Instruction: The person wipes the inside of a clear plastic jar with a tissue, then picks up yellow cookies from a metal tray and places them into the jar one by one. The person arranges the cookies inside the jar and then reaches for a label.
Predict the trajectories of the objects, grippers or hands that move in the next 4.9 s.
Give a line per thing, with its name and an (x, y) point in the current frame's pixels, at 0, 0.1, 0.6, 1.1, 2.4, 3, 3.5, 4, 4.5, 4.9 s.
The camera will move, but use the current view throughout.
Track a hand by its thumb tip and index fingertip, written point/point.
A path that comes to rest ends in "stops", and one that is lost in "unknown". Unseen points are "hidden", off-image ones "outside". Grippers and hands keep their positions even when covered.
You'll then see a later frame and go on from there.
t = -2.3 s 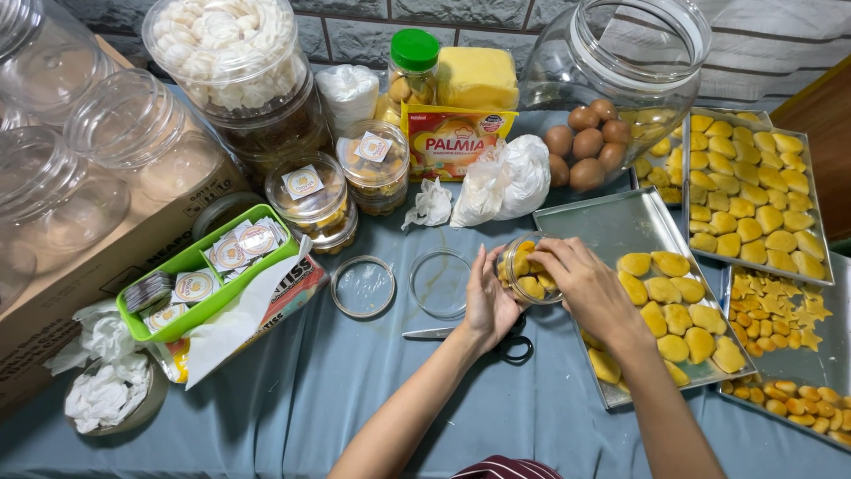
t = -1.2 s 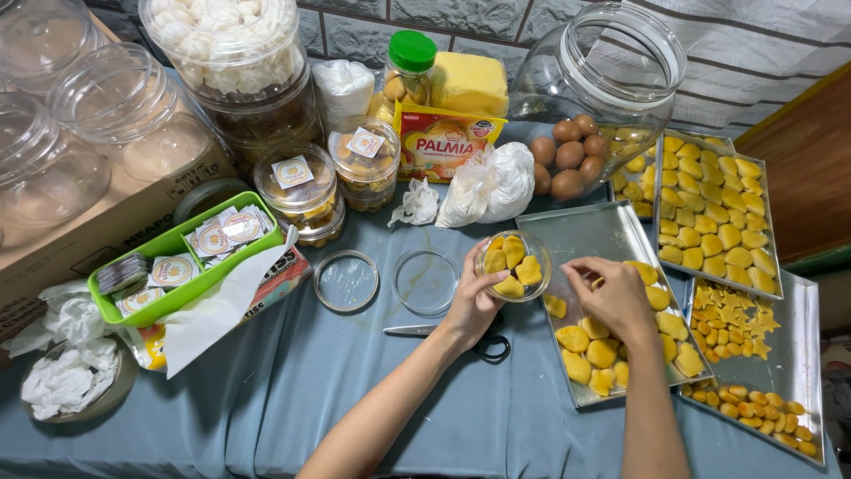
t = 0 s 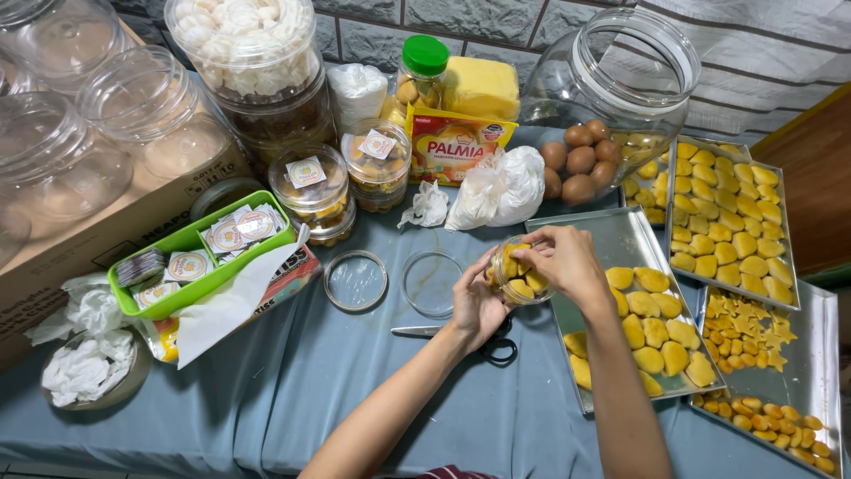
yellow oval cookie: (617, 301) (617, 301) (617, 301) hidden (593, 293) (531, 257) (526, 263) (524, 253) (504, 245) hidden
left hand: (486, 257)/(499, 245) (487, 255)/(500, 245) (486, 256)/(498, 246) (488, 253)/(495, 243) (489, 247)/(487, 242) (464, 245)/(489, 242) (477, 244)/(489, 241) (486, 249)/(489, 245) stops
right hand: (518, 254)/(522, 243) (518, 258)/(525, 248) (522, 252)/(519, 244) (526, 252)/(515, 251) (597, 307)/(596, 287) (533, 260)/(533, 247) (535, 279)/(530, 256) (514, 264)/(503, 248) (517, 260)/(506, 261) (509, 253)/(496, 251)

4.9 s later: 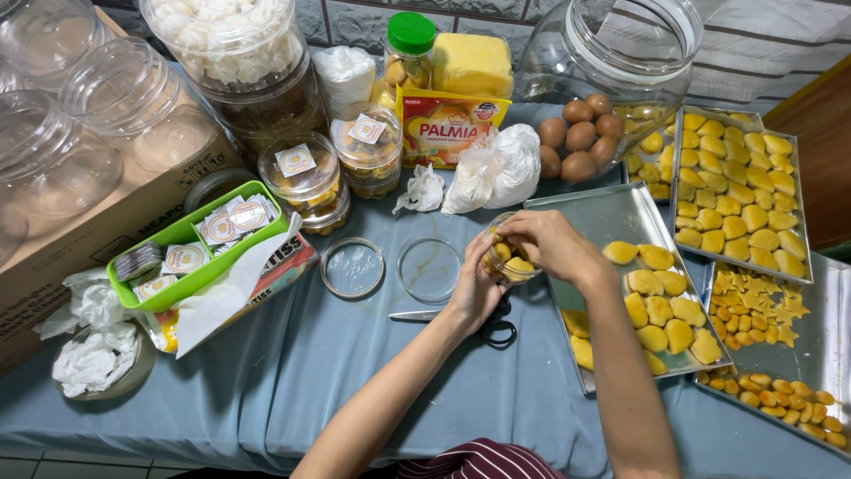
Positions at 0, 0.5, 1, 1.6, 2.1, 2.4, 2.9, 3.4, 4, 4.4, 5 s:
yellow oval cookie: (620, 251) (620, 251) (621, 256) (571, 257) (540, 251) (532, 242) (527, 236) (531, 240) (525, 236) (614, 218) (596, 242)
left hand: (488, 235)/(486, 229) (498, 237)/(489, 229) (516, 259)/(492, 232) (508, 260)/(490, 231) (515, 256)/(490, 230) (514, 258)/(490, 230) (486, 239)/(507, 235) (512, 253)/(494, 228) (480, 236)/(493, 229) (455, 234)/(500, 232) (512, 258)/(490, 234)
right hand: (511, 239)/(498, 237) (524, 236)/(521, 232) (617, 275)/(617, 240) (575, 279)/(578, 257) (548, 252)/(542, 245) (531, 277)/(533, 264) (559, 211)/(561, 225) (531, 259)/(524, 245) (516, 265)/(517, 239) (612, 219)/(619, 210) (604, 236)/(601, 227)

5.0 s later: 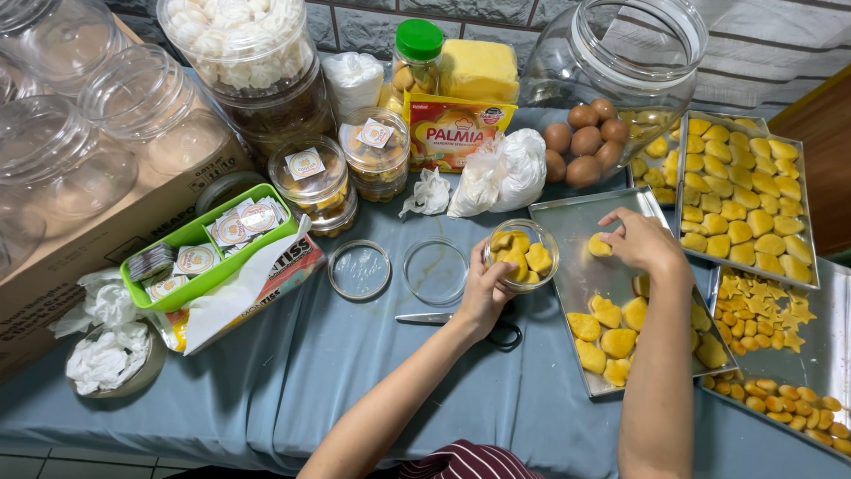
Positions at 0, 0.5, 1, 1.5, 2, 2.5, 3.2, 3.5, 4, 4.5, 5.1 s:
small clear plastic cookie jar: (519, 257) (500, 244) (405, 222) (451, 241) (470, 262) (460, 253) (463, 253) (460, 253) (461, 253) (461, 256) (467, 245)
clear round plastic lid: (436, 271) (436, 271) (419, 271) (533, 247) (469, 254) (455, 250) (458, 249) (456, 249) (456, 248) (456, 251) (462, 242)
left hand: (515, 261)/(494, 237) (502, 238)/(471, 214) (385, 210)/(378, 195) (419, 222)/(439, 209) (429, 233)/(451, 215) (432, 229)/(438, 207) (432, 231)/(448, 212) (431, 233)/(449, 211) (430, 235)/(446, 210) (432, 238)/(447, 215) (415, 234)/(433, 210)
right hand: (608, 239)/(604, 230) (566, 237)/(567, 224) (415, 309)/(435, 238) (496, 246)/(558, 201) (458, 277)/(501, 254) (446, 263)/(477, 219) (448, 280)/(479, 250) (444, 281)/(478, 248) (444, 278)/(475, 245) (444, 283)/(476, 248) (445, 267)/(496, 236)

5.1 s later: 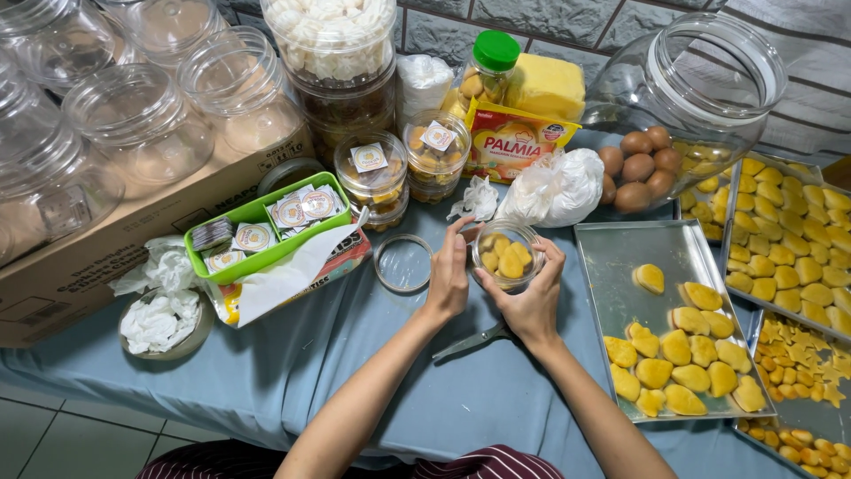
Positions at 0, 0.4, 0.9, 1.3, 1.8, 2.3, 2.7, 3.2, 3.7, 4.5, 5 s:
small clear plastic cookie jar: (507, 257) (500, 259) (508, 251) (492, 262) (493, 262) (491, 263) (491, 265) (491, 264) (505, 251) (508, 248) (487, 262)
clear round plastic lid: (507, 253) (500, 255) (508, 248) (492, 258) (493, 258) (491, 259) (490, 261) (491, 260) (506, 247) (508, 244) (487, 258)
left hand: (458, 239)/(476, 218) (476, 246)/(475, 209) (460, 239)/(465, 219) (460, 241)/(473, 214) (462, 240)/(477, 217) (460, 240)/(480, 221) (458, 239)/(480, 222) (464, 237)/(479, 222) (471, 243)/(481, 224) (462, 243)/(468, 216) (458, 239)/(469, 202)
right hand: (480, 276)/(536, 251) (477, 281)/(528, 242) (482, 274)/(531, 238) (473, 287)/(512, 243) (475, 285)/(509, 241) (474, 288)/(505, 243) (474, 287)/(506, 243) (472, 288)/(504, 244) (484, 270)/(524, 233) (483, 272)/(528, 234) (467, 293)/(499, 238)

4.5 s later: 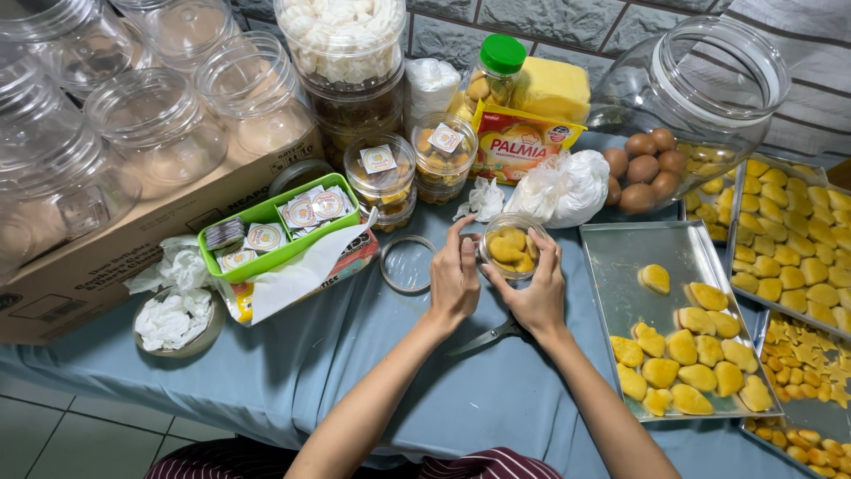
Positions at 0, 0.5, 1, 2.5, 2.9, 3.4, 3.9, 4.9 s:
small clear plastic cookie jar: (512, 247) (491, 261) (496, 256) (493, 262) (498, 254) (491, 269) (506, 254) (489, 269)
clear round plastic lid: (512, 243) (491, 257) (496, 252) (493, 257) (497, 250) (491, 265) (506, 250) (489, 265)
left hand: (466, 242)/(472, 216) (463, 238)/(473, 202) (473, 242)/(473, 205) (458, 241)/(470, 213) (465, 247)/(478, 218) (461, 247)/(463, 216) (462, 247)/(466, 218) (448, 238)/(473, 215)
right hand: (486, 272)/(532, 234) (471, 292)/(503, 237) (479, 285)/(509, 236) (475, 292)/(504, 240) (479, 278)/(515, 234) (475, 297)/(501, 244) (487, 276)/(523, 232) (474, 299)/(497, 244)

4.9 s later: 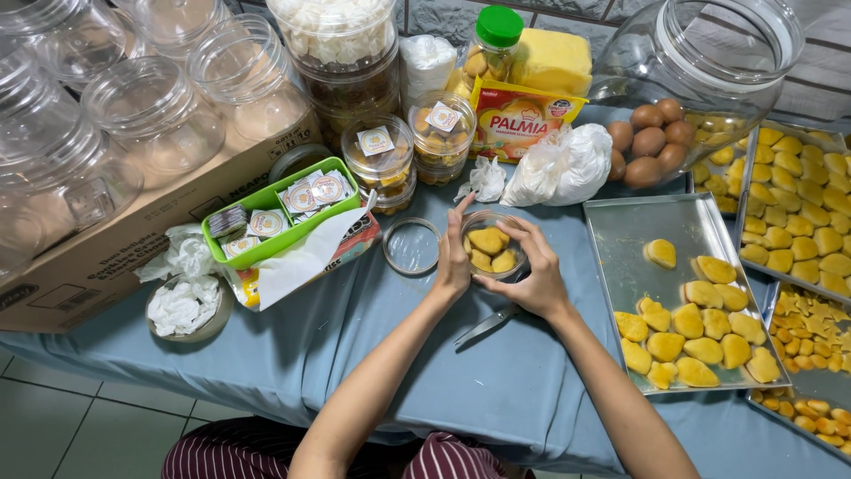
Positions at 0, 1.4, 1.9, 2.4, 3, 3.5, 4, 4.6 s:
small clear plastic cookie jar: (492, 247) (504, 232) (487, 242) (481, 255) (478, 241) (486, 237) (494, 240) (499, 232)
clear round plastic lid: (492, 243) (504, 228) (487, 238) (481, 253) (478, 238) (486, 234) (494, 236) (500, 228)
left hand: (449, 217)/(475, 193) (454, 225)/(476, 202) (444, 221)/(468, 195) (429, 220)/(467, 197) (430, 217)/(461, 189) (450, 223)/(469, 193) (454, 207)/(467, 202) (494, 228)/(489, 197)
right hand: (477, 278)/(499, 222) (483, 254)/(519, 210) (469, 270)/(497, 220) (465, 285)/(490, 222) (466, 273)/(502, 210) (469, 263)/(511, 209) (487, 259)/(510, 213) (491, 261)/(485, 245)

